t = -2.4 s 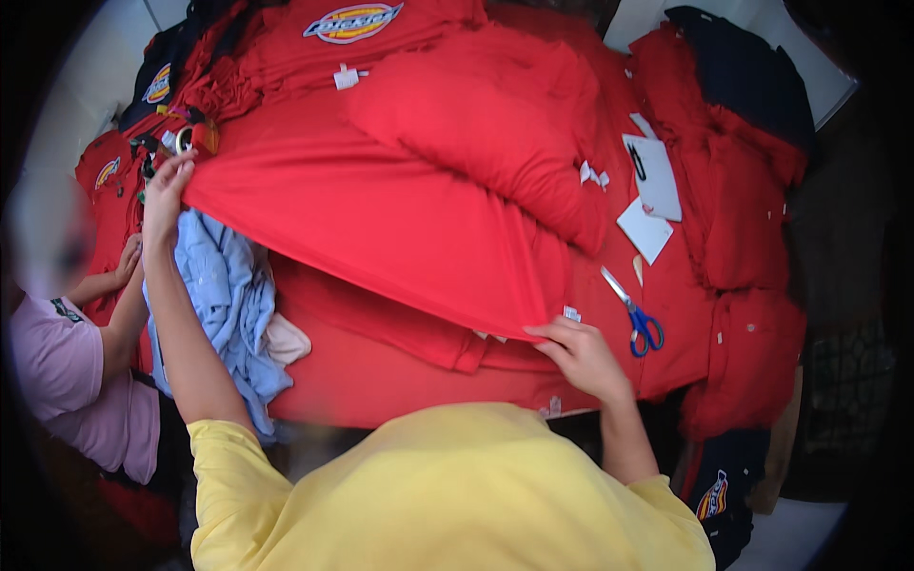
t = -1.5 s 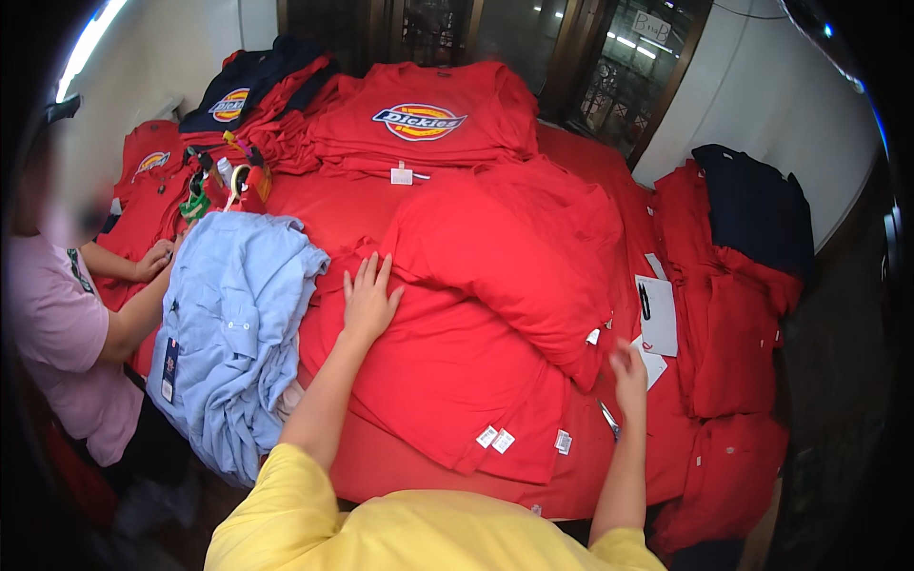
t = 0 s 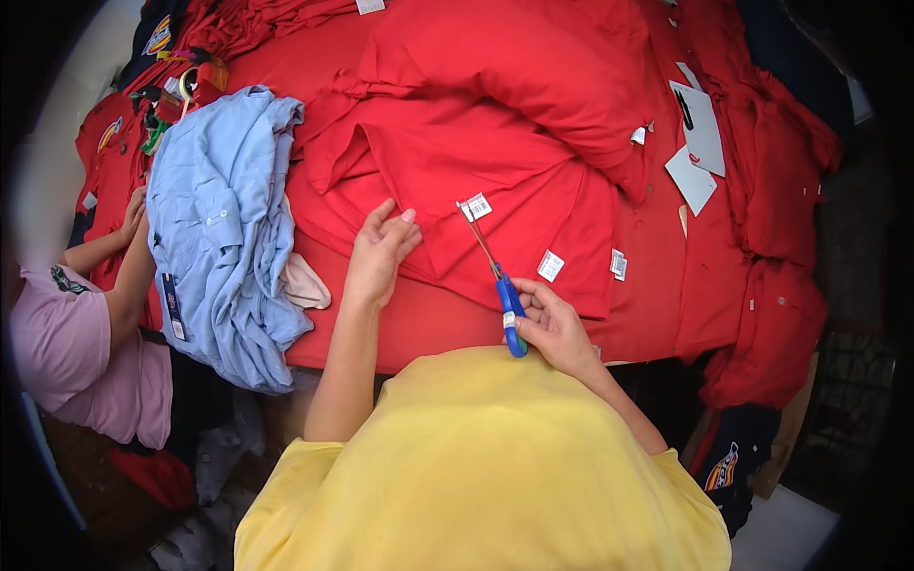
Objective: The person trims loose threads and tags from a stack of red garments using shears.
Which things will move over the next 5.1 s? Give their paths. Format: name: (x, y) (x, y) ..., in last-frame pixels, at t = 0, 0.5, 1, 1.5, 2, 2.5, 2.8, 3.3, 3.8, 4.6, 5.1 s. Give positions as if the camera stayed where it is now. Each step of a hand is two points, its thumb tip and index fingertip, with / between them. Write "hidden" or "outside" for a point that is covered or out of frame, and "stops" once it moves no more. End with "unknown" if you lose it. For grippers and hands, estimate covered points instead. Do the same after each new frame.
blue-handled shears: (500, 278) (484, 255) (484, 256) (481, 252) (484, 250) (527, 221) (580, 248) (640, 231) (573, 161) (354, 160) (361, 151)
red T-shirt: (450, 171) (454, 171) (457, 172) (455, 170) (459, 169) (444, 190) (450, 195) (450, 186) (433, 172) (424, 141) (423, 123)
left hand: (409, 214)/(396, 202) (423, 214)/(415, 193) (431, 215)/(426, 196) (436, 225)/(435, 200) (441, 227)/(435, 198) (472, 244)/(481, 231) (312, 157)/(335, 142) (300, 153)/(314, 140) (334, 162)/(316, 142) (326, 159)/(316, 143) (333, 160)/(322, 137)
right hand: (510, 322)/(509, 284) (502, 307)/(512, 257) (503, 298)/(502, 254) (497, 301)/(501, 249) (506, 290)/(500, 248) (529, 275)/(536, 221) (589, 300)/(584, 251) (645, 275)/(643, 236) (590, 213)/(585, 163) (406, 196)/(393, 157) (410, 187)/(396, 153)

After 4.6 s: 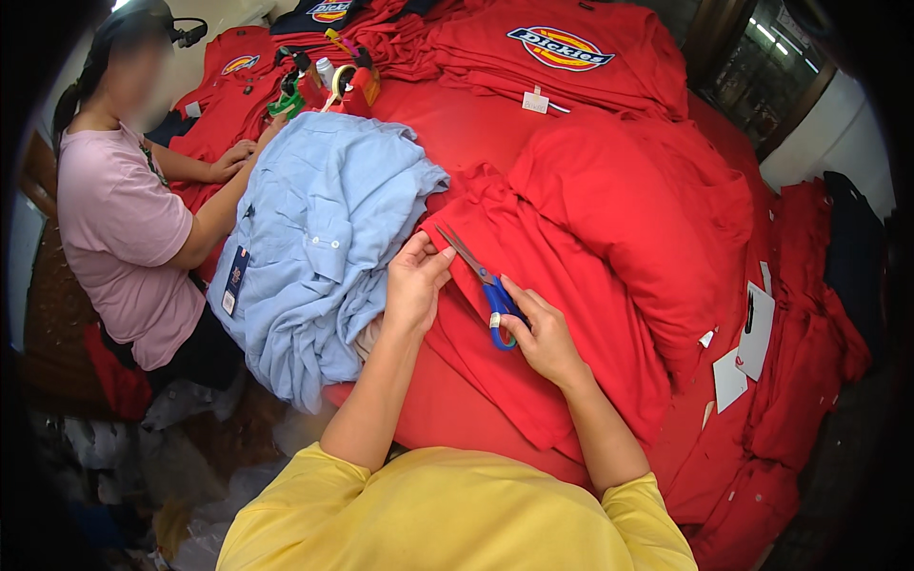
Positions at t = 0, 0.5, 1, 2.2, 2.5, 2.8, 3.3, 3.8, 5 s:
blue-handled shears: (487, 281) (497, 278) (502, 288) (653, 418) (645, 289) (689, 278) (682, 404) (553, 438) (556, 419)
red T-shirt: (550, 293) (559, 282) (567, 291) (659, 220) (620, 208) (614, 215) (616, 222) stops
red T-shirt: (591, 396) (591, 396) (591, 396) (591, 396) (591, 396) (527, 341) (551, 345) (557, 329) (573, 337)
left hand: (450, 249)/(447, 228) (460, 258)/(457, 228) (470, 274)/(470, 241) (627, 177)/(628, 143) (496, 320)/(499, 287) (441, 352)/(429, 340) (462, 318)/(456, 330) (519, 372)/(512, 352) (540, 383)/(545, 357)
right hand: (503, 318)/(508, 278) (512, 314)/(512, 277) (515, 326)/(520, 283) (631, 444)/(660, 419) (634, 335)/(656, 299) (675, 305)/(702, 279) (661, 428)/(687, 403) (551, 474)/(565, 438) (555, 456)/(570, 419)

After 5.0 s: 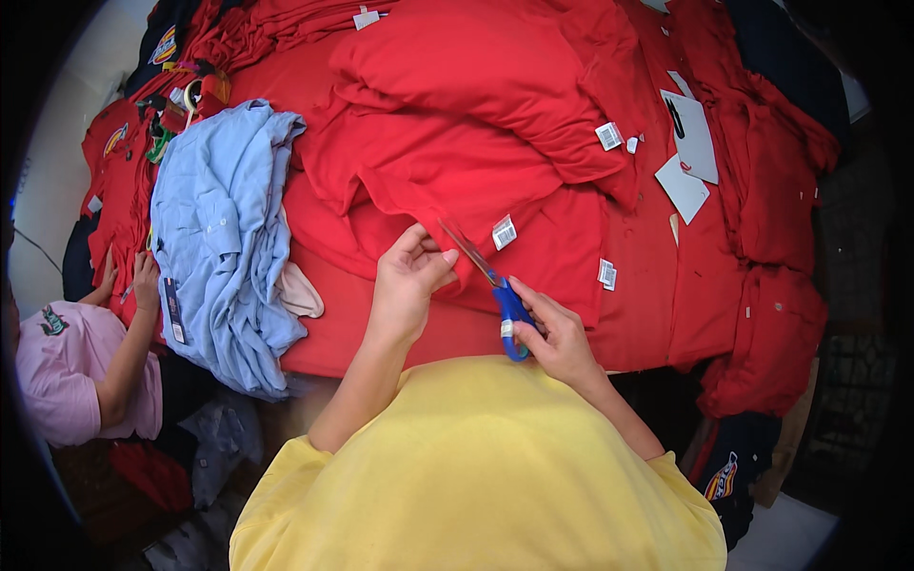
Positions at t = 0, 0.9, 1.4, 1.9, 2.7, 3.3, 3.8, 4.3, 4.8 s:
blue-handled shears: (500, 285) (493, 269) (485, 259) (488, 256) (545, 270) (468, 235) (454, 246) (439, 240) (426, 230)
red T-shirt: (457, 186) (452, 180) (444, 177) (444, 180) (424, 205) (434, 194) (426, 181) (423, 184) (418, 177)
left hand: (454, 251)/(449, 224) (441, 239)/(435, 210) (434, 236)/(428, 209) (440, 250)/(434, 220) (281, 161)/(313, 138) (409, 229)/(404, 211) (388, 223)/(385, 201) (390, 224)/(380, 200) (373, 214)/(363, 183)
right hand: (519, 325)/(514, 279) (516, 305)/(508, 258) (509, 297)/(499, 251) (509, 295)/(500, 249) (564, 309)/(552, 264) (496, 277)/(484, 227) (486, 287)/(473, 235) (469, 278)/(454, 230) (455, 268)/(442, 224)

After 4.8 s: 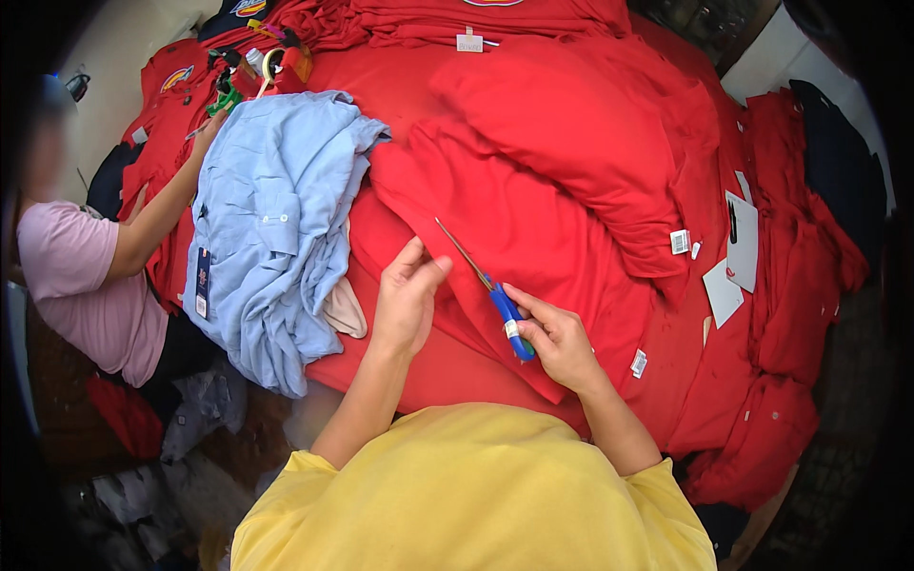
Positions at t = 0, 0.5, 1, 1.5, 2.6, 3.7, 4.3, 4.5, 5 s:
blue-handled shears: (493, 288) (479, 272) (466, 262) (462, 257) (467, 253) (485, 248) (475, 261) (479, 258) (507, 256)
red T-shirt: (500, 236) (499, 232) (504, 227) (512, 223) (521, 227) (522, 231) (523, 230) (525, 230) (514, 232)
left hand: (449, 263)/(445, 227) (435, 243)/(430, 206) (422, 230)/(412, 188) (413, 220)/(410, 184) (440, 240)/(431, 189) (438, 239)/(433, 201) (440, 242)/(435, 198) (448, 254)/(446, 209) (422, 235)/(417, 206)
right hand: (511, 333)/(509, 287) (501, 313)/(496, 271) (486, 301)/(482, 258) (482, 299)/(479, 249) (486, 298)/(486, 248) (502, 303)/(498, 259) (499, 305)/(494, 261) (499, 300)/(496, 255) (518, 308)/(519, 260)

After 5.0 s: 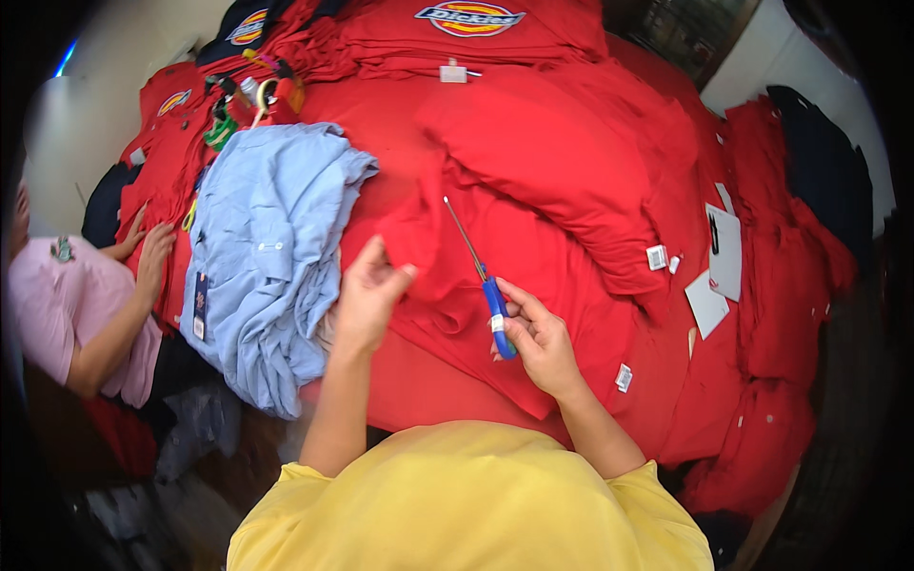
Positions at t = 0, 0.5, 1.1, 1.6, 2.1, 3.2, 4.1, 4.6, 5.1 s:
blue-handled shears: (487, 280) (580, 317) (608, 433) (620, 373) (562, 365) (564, 367) (558, 351) (552, 347) (548, 349)
red T-shirt: (493, 257) (494, 258) (566, 179) stops
red T-shirt: (607, 350) (607, 350) (498, 308) (505, 303) (488, 275) (510, 276) (519, 275) stops
left hand: (407, 262)/(402, 235) (425, 138)/(430, 99) (413, 332)/(405, 320) (408, 220)/(403, 211) (529, 303)/(519, 297) (541, 323)/(547, 303) (543, 325)/(551, 297) (535, 327)/(532, 278) (518, 309)/(523, 281)
right hand: (499, 329)/(499, 284) (599, 330)/(602, 287) (622, 458)/(615, 424) (618, 413)/(622, 377) (559, 403)/(571, 371) (564, 406)/(580, 367) (562, 393)/(572, 352) (556, 388)/(564, 345) (551, 392)/(566, 345)

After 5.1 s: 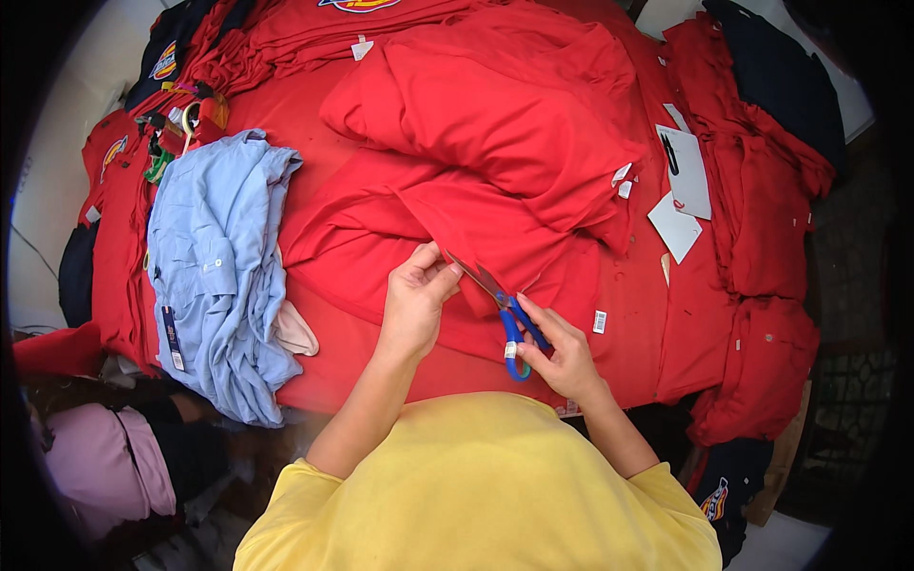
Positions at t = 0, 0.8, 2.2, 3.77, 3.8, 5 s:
blue-handled shears: (504, 303) (508, 303) (509, 302) (485, 300) (486, 301) (514, 282)
red T-shirt: (464, 236) (464, 236) (463, 237) (442, 236) (441, 237) (406, 252)
left hand: (460, 267)/(461, 236) (466, 270)/(464, 240) (452, 274)/(448, 242) (434, 283)/(434, 265) (434, 283)/(433, 263) (263, 265)/(295, 234)
right hand: (517, 347)/(522, 294) (519, 352)/(525, 294) (531, 340)/(524, 296) (508, 336)/(500, 289) (509, 337)/(500, 291) (533, 321)/(523, 280)

